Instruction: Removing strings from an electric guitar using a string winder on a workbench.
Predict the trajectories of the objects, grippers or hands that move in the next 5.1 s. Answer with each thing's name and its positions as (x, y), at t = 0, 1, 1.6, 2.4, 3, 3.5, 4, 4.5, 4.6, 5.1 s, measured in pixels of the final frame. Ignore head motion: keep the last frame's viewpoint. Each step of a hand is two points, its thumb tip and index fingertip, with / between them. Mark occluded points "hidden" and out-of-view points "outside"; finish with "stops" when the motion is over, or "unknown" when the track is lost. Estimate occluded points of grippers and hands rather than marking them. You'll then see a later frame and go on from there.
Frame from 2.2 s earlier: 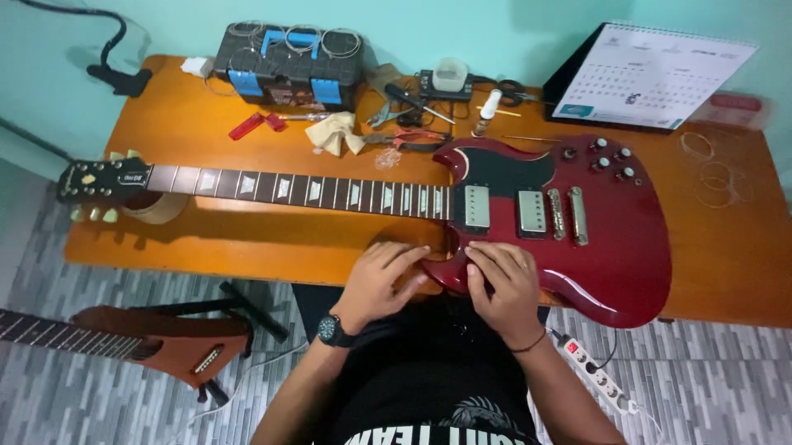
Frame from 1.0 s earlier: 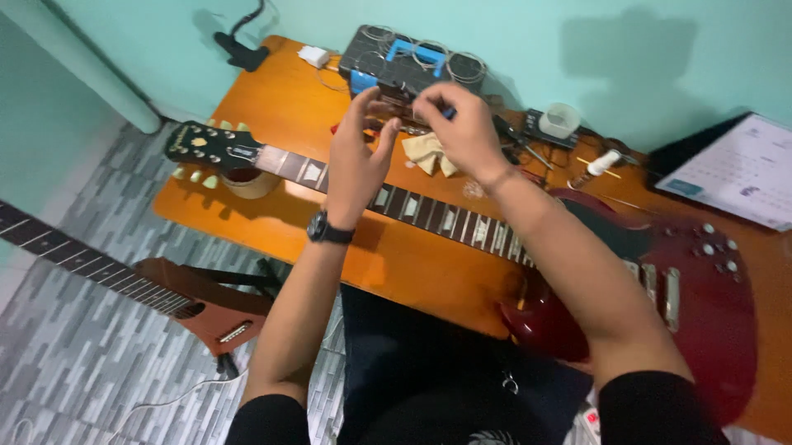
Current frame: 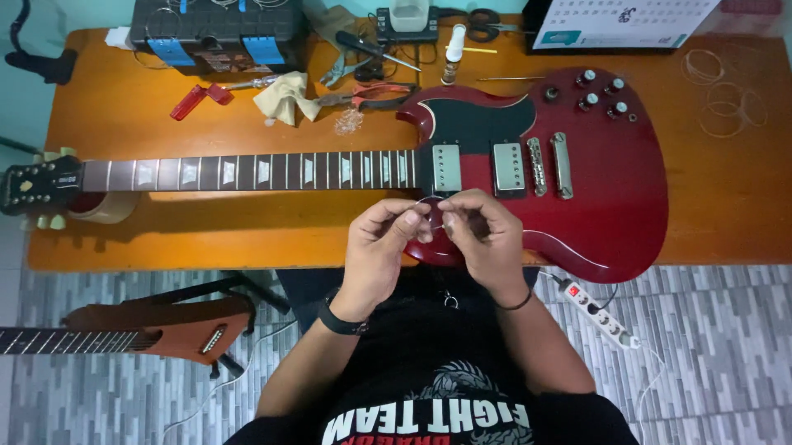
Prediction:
thin metal guitar string: (434, 215) (414, 219) (407, 216) (399, 220) (403, 226) (403, 222) (410, 217) (393, 215) (401, 212) (404, 212)
left hand: (416, 211)/(423, 203) (393, 204)/(403, 201) (372, 203)/(382, 205) (376, 207)/(387, 200) (393, 228)/(402, 226) (374, 208)/(381, 200) (389, 204)/(392, 195) (359, 192)/(365, 192) (351, 192)/(358, 188) (378, 194)/(387, 190)
right hand: (447, 213)/(441, 206) (435, 226)/(426, 218) (430, 226)/(423, 211) (421, 237)/(423, 222) (412, 212)/(404, 200) (419, 229)/(418, 235) (429, 223)/(429, 223) (410, 226)/(414, 228) (427, 214)/(430, 211) (440, 212)/(447, 210)

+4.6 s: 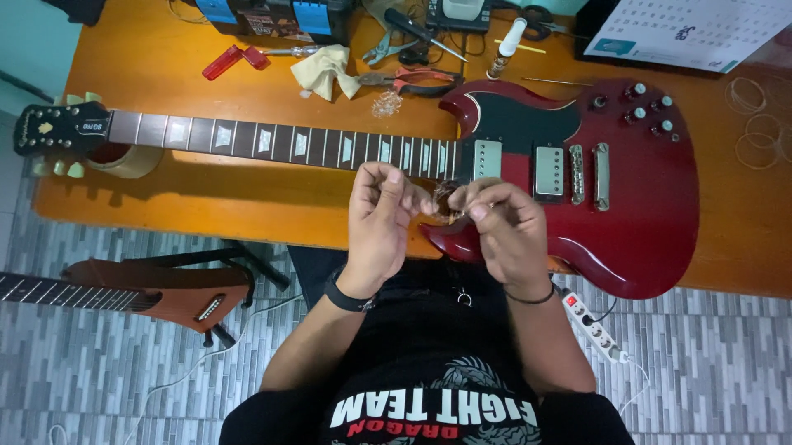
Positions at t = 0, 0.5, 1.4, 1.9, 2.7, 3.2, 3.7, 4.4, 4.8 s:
thin metal guitar string: (443, 201) (446, 202) (463, 198) (457, 209) (464, 206) (458, 209) (464, 219) (441, 218) (430, 225)
left hand: (394, 175)/(402, 172) (423, 181)/(431, 177) (455, 211)/(451, 187) (453, 197)/(448, 189) (445, 195)/(445, 185) (453, 199)/(453, 187) (463, 214)/(466, 204) (448, 187)/(451, 177) (435, 173)/(442, 167)
right hand: (470, 207)/(473, 204) (482, 207)/(489, 206) (493, 187)/(494, 186) (474, 214)/(474, 206) (486, 208)/(489, 194) (461, 216)/(464, 206) (468, 207)/(473, 196) (442, 239)/(454, 226) (434, 246)/(445, 237)

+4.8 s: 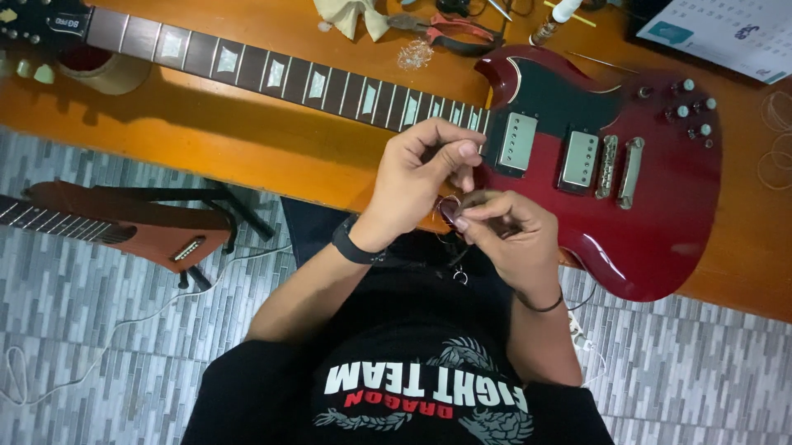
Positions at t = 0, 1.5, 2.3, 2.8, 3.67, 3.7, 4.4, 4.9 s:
thin metal guitar string: (455, 200) (496, 208) (497, 222) (501, 223) (489, 223) (489, 224) (487, 211) (476, 207)
left hand: (474, 143)/(482, 138) (500, 208)/(507, 188) (486, 219)/(502, 200) (500, 231)/(505, 215) (481, 204)/(486, 203) (482, 204)/(486, 202) (483, 233)/(487, 224) (477, 206)/(488, 216)
right hand: (454, 223)/(468, 215) (507, 201)/(505, 185) (518, 211)/(511, 216) (514, 219)/(508, 221) (502, 219)/(502, 219) (501, 218)/(502, 219) (498, 198)/(496, 198) (487, 205)/(479, 200)

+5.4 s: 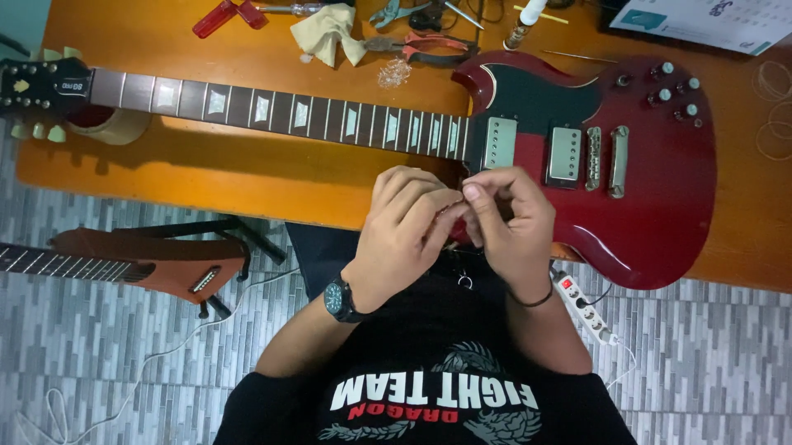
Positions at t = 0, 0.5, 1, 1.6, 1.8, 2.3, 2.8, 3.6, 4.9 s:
thin metal guitar string: (462, 203) (451, 214) (451, 201) (434, 186) (436, 183) (446, 185) (457, 183) (481, 188) (496, 176)
left hand: (464, 205)/(461, 195) (441, 197)/(446, 201) (430, 188)/(439, 189) (408, 168)/(416, 169) (405, 166)/(413, 166) (412, 186)/(395, 153) (428, 177)/(419, 146) (452, 176)/(460, 171) (468, 196)/(466, 193)
right hand: (475, 184)/(472, 183) (465, 215)/(447, 218) (475, 189)/(472, 188) (460, 200)/(451, 189) (449, 201)/(454, 197) (478, 196)/(491, 157) (489, 170)/(476, 177) (551, 205)/(499, 147) (589, 139)/(539, 125)

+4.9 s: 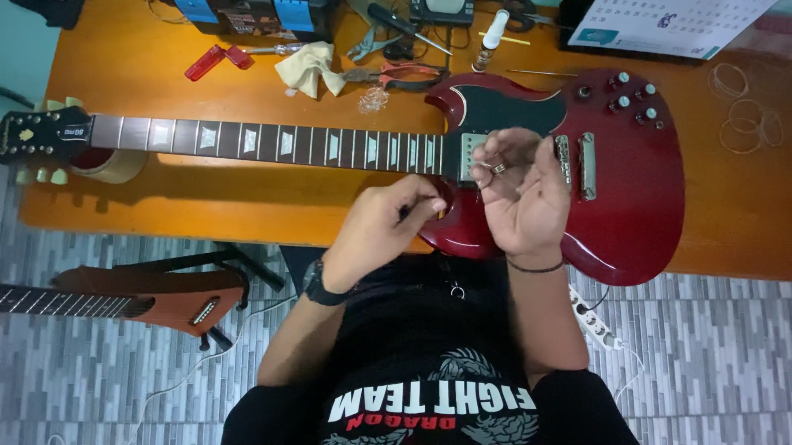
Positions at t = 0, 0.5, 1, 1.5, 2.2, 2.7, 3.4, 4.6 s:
thin metal guitar string: (471, 183) (408, 160) (355, 176) (353, 185) (380, 181) (527, 195) (524, 203) (644, 182)
left hand: (446, 203)/(445, 201) (274, 143)/(290, 158) (144, 141)/(159, 137) (95, 129)/(90, 111) (78, 114)/(95, 123) (511, 225)/(506, 191) (518, 211)/(469, 228) (508, 169)/(503, 164)
right hand: (553, 143)/(506, 134) (613, 140)/(551, 133) (605, 132)/(605, 128) (671, 145)/(654, 154) (723, 189)/(674, 184) (657, 170)/(565, 172) (551, 192)/(539, 195) outside/(761, 193)

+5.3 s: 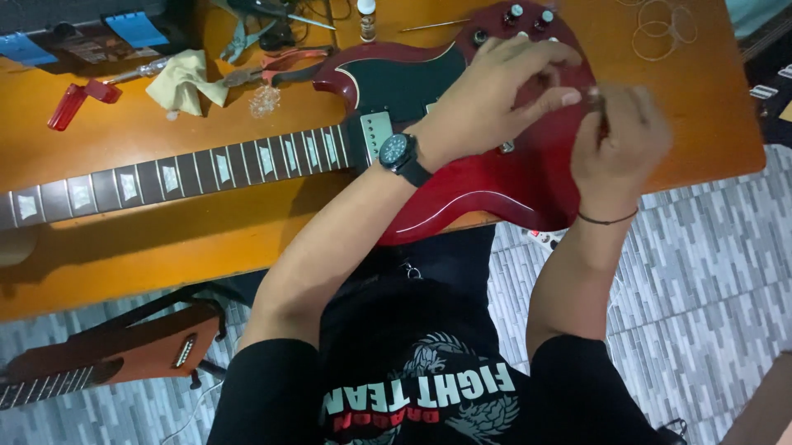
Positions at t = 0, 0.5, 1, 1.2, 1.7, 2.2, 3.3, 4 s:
thin metal guitar string: (587, 94) (556, 85) (541, 89) (535, 88) (526, 91) (516, 89) (500, 94) (501, 95)
left hand: (570, 98)/(576, 64) (544, 91)/(550, 92) (525, 78)/(529, 86) (519, 78)/(521, 86) (514, 88)/(515, 88) (504, 88)/(509, 87) (457, 117)/(465, 91) (456, 119)/(466, 92)
right hand: (606, 111)/(593, 94) (564, 94)/(560, 83) (551, 92)/(547, 93) (546, 93)/(545, 94) (534, 101)/(534, 103) (546, 107)/(530, 97) (525, 94)/(518, 93) (520, 93)/(511, 92)

